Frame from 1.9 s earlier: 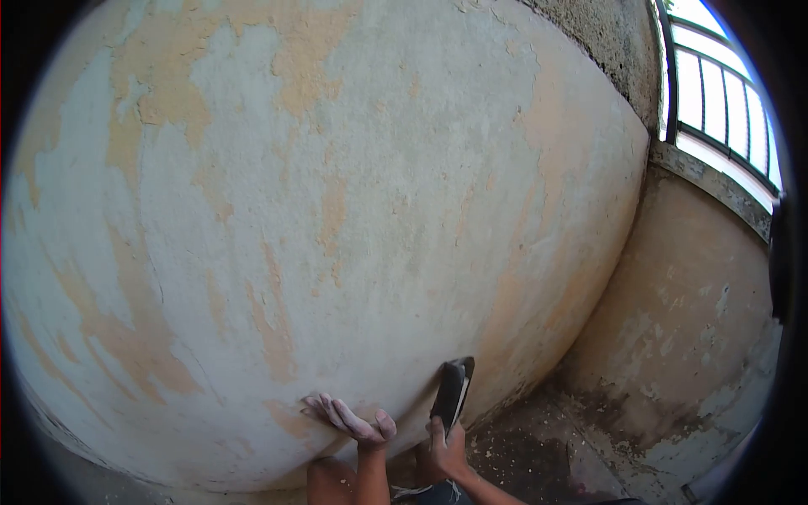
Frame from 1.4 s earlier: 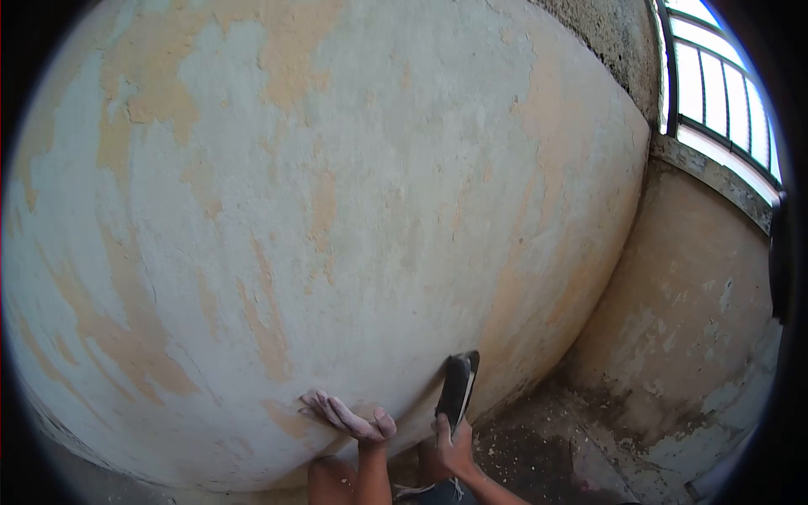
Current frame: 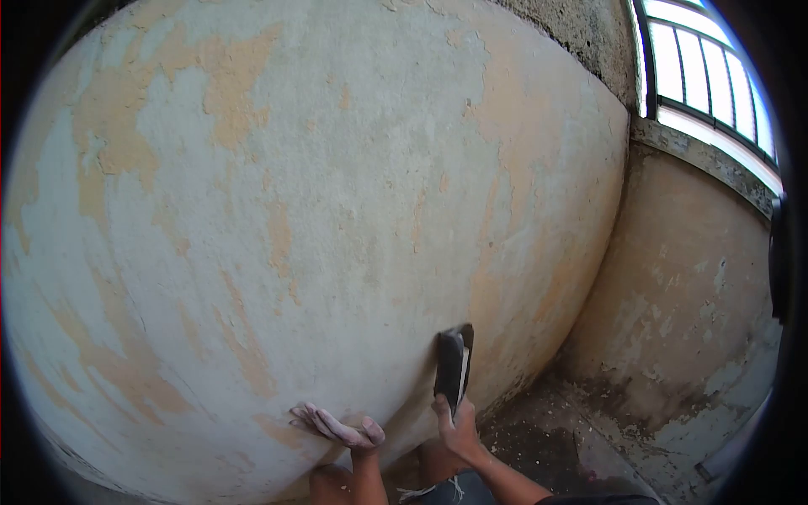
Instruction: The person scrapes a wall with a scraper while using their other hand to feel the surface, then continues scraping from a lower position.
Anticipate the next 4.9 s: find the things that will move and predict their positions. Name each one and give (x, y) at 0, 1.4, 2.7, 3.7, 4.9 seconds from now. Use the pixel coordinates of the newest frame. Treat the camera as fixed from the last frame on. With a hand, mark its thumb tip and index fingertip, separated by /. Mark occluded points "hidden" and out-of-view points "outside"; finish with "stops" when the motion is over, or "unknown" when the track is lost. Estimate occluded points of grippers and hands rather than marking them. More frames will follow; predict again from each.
scraper wrapped in black sandpaper: (452, 369) (441, 379) (442, 402) (452, 385) (451, 385)
right hand: (438, 400)/(438, 400) (433, 411)/(438, 410) (433, 423)/(435, 428) (439, 408)/(434, 415) (433, 407)/(426, 421)

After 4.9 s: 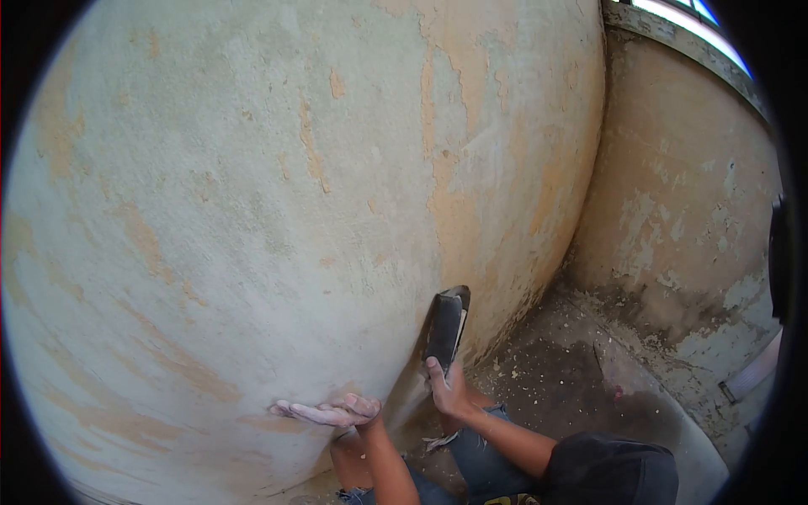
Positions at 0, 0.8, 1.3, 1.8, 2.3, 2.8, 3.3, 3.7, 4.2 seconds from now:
scraper wrapped in black sandpaper: (446, 330) (446, 316) (439, 347) (436, 336) (439, 285) (426, 334) (432, 338) (436, 331) (452, 283)
right hand: (430, 360)/(427, 374) (431, 358)/(431, 373) (431, 378)/(428, 390) (425, 376)/(427, 389) (424, 341)/(426, 357) (417, 362)/(416, 376) (420, 368)/(421, 376) (422, 365)/(422, 383) (434, 326)/(428, 342)

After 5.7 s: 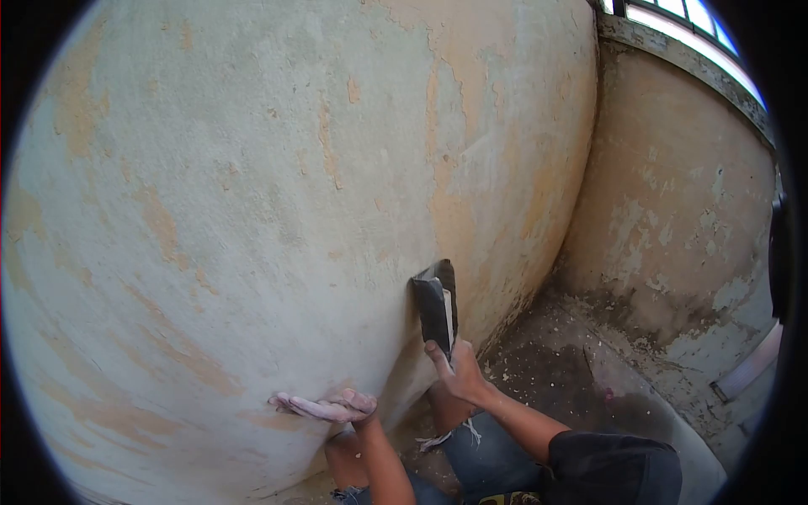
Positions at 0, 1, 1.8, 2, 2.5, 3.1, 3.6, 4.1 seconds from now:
scraper wrapped in black sandpaper: (437, 308) (429, 355) (437, 345) (440, 308) (427, 351) (431, 313) (439, 338) (445, 343)
right hand: (429, 352)/(437, 360) (426, 382)/(431, 388) (431, 374)/(432, 379) (428, 345)/(429, 355) (423, 380)/(429, 387) (423, 354)/(427, 357) (432, 365)/(434, 371) (442, 367)/(443, 370)

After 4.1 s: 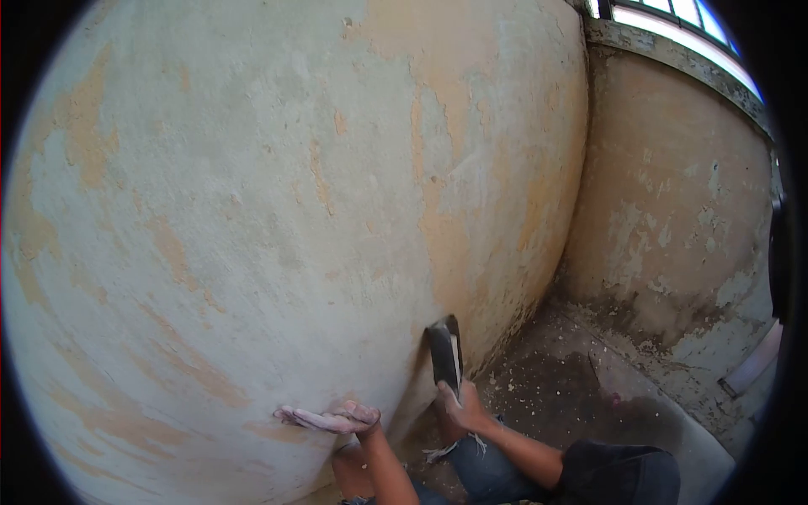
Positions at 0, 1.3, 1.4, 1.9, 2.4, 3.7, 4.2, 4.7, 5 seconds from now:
scraper wrapped in black sandpaper: (446, 356) (448, 334) (445, 361) (448, 361) (449, 331) (427, 380) (421, 383) (425, 337) (429, 329)
right hand: (443, 379)/(444, 382) (440, 363)/(438, 364) (440, 386)/(444, 387) (444, 379)/(445, 379) (438, 368)/(440, 366) (421, 404)/(426, 408) (418, 407)/(424, 408) (418, 375)/(422, 380) (421, 367)/(431, 381)

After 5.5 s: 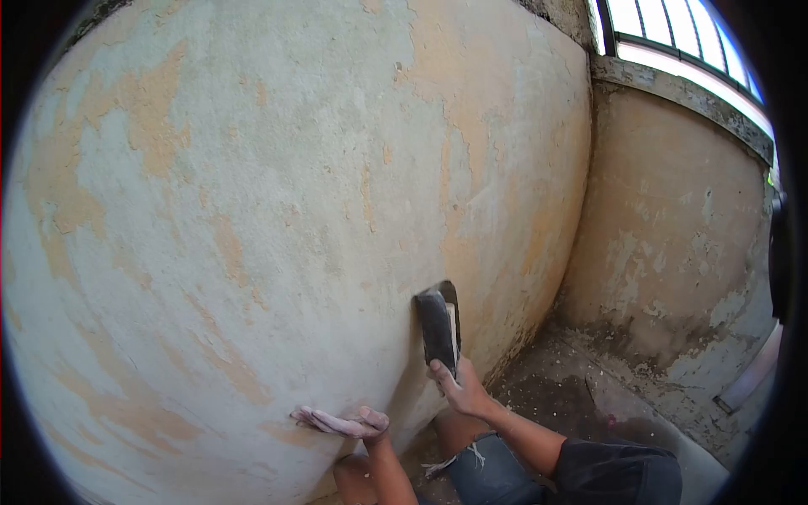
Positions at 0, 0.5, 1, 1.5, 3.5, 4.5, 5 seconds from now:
scraper wrapped in black sandpaper: (439, 330) (446, 350) (451, 317) (445, 300) (439, 332) (421, 296) (419, 347)
right hand: (433, 363)/(434, 375) (440, 377)/(443, 384) (444, 350)/(446, 364) (437, 340)/(436, 355) (434, 361)/(437, 367) (415, 349)/(420, 354) (416, 367)/(417, 379)

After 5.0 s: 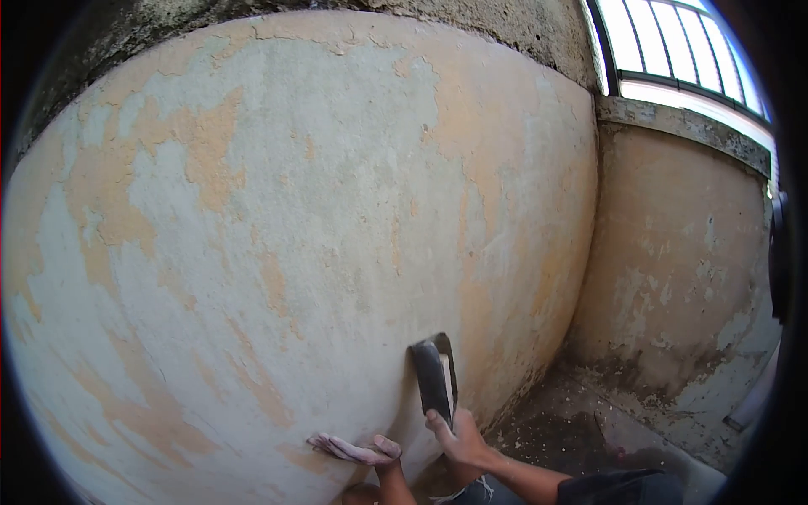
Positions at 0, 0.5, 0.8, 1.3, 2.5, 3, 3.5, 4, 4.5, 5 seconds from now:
scraper wrapped in black sandpaper: (434, 380) (433, 361) (429, 384) (426, 319) (421, 319) (397, 368) (391, 367) (390, 309) (386, 355) (374, 379)
right hand: (431, 398)/(431, 410) (430, 396)/(433, 405) (426, 408)/(428, 412) (419, 376)/(422, 391) (409, 377)/(415, 389) (395, 407)/(403, 407) (390, 401)/(398, 403) (380, 376)/(387, 385) (381, 401)/(391, 405) (373, 415)/(385, 421)

